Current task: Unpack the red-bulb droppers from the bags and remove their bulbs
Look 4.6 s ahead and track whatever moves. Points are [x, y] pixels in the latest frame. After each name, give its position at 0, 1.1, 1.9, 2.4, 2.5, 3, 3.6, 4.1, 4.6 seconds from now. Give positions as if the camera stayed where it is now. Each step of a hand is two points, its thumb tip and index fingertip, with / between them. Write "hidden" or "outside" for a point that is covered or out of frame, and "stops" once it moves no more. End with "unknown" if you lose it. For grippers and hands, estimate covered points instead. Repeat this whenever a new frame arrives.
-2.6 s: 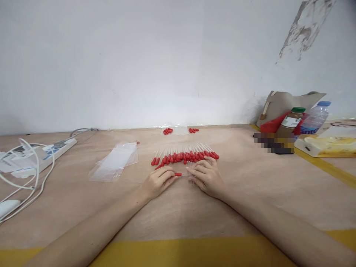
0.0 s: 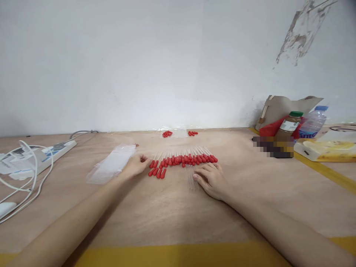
red dropper bulb: [152, 164] [175, 180] [178, 187] [158, 167] [150, 159] [141, 166] hidden hidden hidden
clear dropper tube: [156, 155] [186, 181] [187, 187] [200, 168] [201, 167] [196, 176] hidden hidden hidden
bunch of red bulbs: [158, 173] [158, 173] [158, 173] [158, 173] [158, 173] [158, 173] [157, 173] [149, 171] [145, 167]
left hand: [153, 160]/[149, 164] [175, 183]/[178, 179] [177, 188]/[176, 188] [154, 170]/[158, 166] [148, 163]/[151, 158] [151, 167]/[146, 167] [161, 173]/[157, 173] [150, 171]/[148, 171] [153, 167]/[148, 165]
right hand: [196, 175]/[195, 174] [188, 183]/[184, 178] [190, 185]/[189, 187] [205, 170]/[202, 170] [205, 169]/[202, 168] [199, 175]/[198, 175] [194, 182]/[196, 176] [194, 182]/[197, 177] [195, 178]/[197, 175]

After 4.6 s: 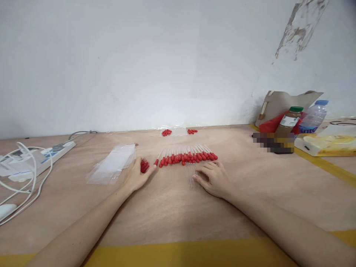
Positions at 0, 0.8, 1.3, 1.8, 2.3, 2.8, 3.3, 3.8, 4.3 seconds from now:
red dropper bulb: [156, 162] [156, 162] [156, 162] [155, 159] [159, 165] [166, 177] [174, 180] [176, 185] [140, 153]
clear dropper tube: [160, 154] [160, 154] [160, 154] [163, 153] [166, 151] [183, 172] [186, 180] [186, 185] [203, 163]
left hand: [153, 166]/[148, 164] [153, 161]/[145, 156] [139, 156]/[136, 154] [158, 160]/[153, 162] [159, 166]/[156, 169] [168, 178]/[166, 178] [177, 184]/[177, 179] [174, 187]/[174, 189] [139, 157]/[142, 151]
right hand: [195, 175]/[197, 173] [196, 176]/[196, 173] [196, 175]/[198, 173] [196, 177]/[198, 173] [196, 193]/[192, 171] [196, 178]/[198, 163] [189, 181]/[186, 180] [193, 183]/[193, 187] [207, 165]/[203, 164]

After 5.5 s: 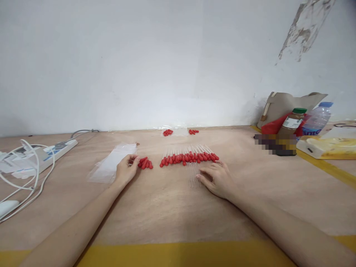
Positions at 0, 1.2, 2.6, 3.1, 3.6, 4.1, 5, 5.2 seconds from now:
red dropper bulb: hidden [163, 146] [163, 146] [163, 146] [163, 146] [163, 146] [142, 149] [136, 155]
red dropper bulb: [162, 164] [172, 172] [178, 189] [132, 153] [135, 160] [136, 163] [136, 163] hidden
clear dropper tube: hidden [188, 162] [186, 189] [205, 166] [201, 175] stops
left hand: [139, 158]/[138, 158] [171, 174]/[170, 172] [172, 188]/[174, 192] [134, 155]/[134, 151] [137, 157]/[137, 158] [137, 151]/[138, 153] [144, 148]/[141, 145] [139, 155]/[136, 154]
right hand: [199, 175]/[200, 174] [199, 175]/[200, 160] [193, 187]/[193, 190] [211, 169]/[209, 167] [202, 171]/[202, 169] [203, 167]/[201, 167] stops

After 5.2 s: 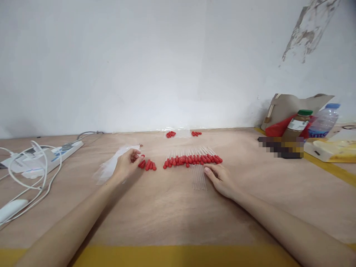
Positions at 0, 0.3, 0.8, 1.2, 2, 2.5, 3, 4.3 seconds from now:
red dropper bulb: hidden [165, 165] [163, 157] [162, 150] [178, 178] [180, 179] [183, 187] [138, 154]
clear dropper tube: hidden hidden hidden [165, 139] [194, 178] [194, 178] [193, 187] [206, 176]
left hand: [144, 156]/[141, 155] [146, 157]/[144, 159] [171, 161]/[164, 163] [162, 152]/[158, 156] [174, 181]/[173, 180] [176, 182]/[174, 184] [182, 189]/[182, 188] [138, 157]/[135, 152]
right hand: [206, 169]/[203, 166] [206, 169]/[203, 167] [206, 169]/[202, 166] [205, 170]/[202, 163] [206, 167]/[203, 162] [199, 179]/[195, 172] [196, 186]/[194, 188] [210, 172]/[206, 171]

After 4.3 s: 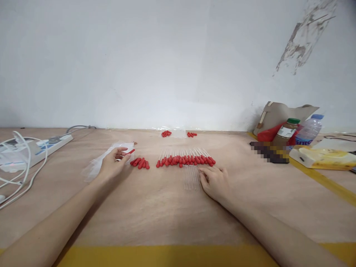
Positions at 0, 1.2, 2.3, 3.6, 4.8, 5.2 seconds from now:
red dropper bulb: [158, 164] [158, 164] [164, 176] [133, 151] [134, 153] [133, 159]
clear dropper tube: [161, 154] hidden [180, 177] [205, 163] [203, 175] [200, 176]
left hand: [131, 155]/[128, 150] [159, 158]/[154, 161] [165, 178]/[167, 180] [134, 154]/[136, 150] [135, 156]/[133, 155] [137, 156]/[135, 158]
right hand: [203, 173]/[199, 172] [200, 172]/[197, 164] [200, 170]/[196, 165] [208, 166]/[204, 164] [207, 176]/[204, 173] [203, 171]/[201, 171]

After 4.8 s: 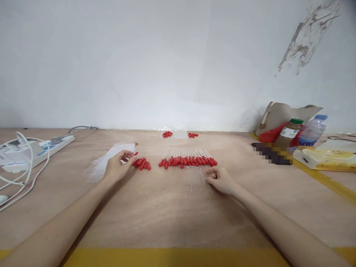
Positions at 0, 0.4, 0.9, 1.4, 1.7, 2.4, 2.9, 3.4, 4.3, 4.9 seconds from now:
red dropper bulb: [161, 163] [161, 163] [161, 163] [160, 164] [156, 155] [170, 175] [173, 178] [177, 190] [131, 154] [136, 159]
clear dropper tube: hidden hidden hidden hidden [161, 147] [185, 173] [185, 179] [187, 190] [203, 174] [202, 178]
left hand: [136, 156]/[134, 156] [138, 157]/[136, 159] [155, 158]/[153, 159] [163, 160]/[158, 165] [157, 153]/[153, 158] [168, 176]/[172, 172] [173, 180]/[173, 178] [174, 189]/[175, 191] [132, 155]/[130, 153] [138, 155]/[136, 157]
right hand: [208, 178]/[206, 175] [205, 172]/[202, 173] [202, 171]/[199, 171] [201, 171]/[199, 170] [201, 170]/[200, 170] [203, 169]/[200, 169] [190, 182]/[187, 176] [191, 190]/[189, 192] [207, 173]/[204, 171] [204, 173]/[202, 173]

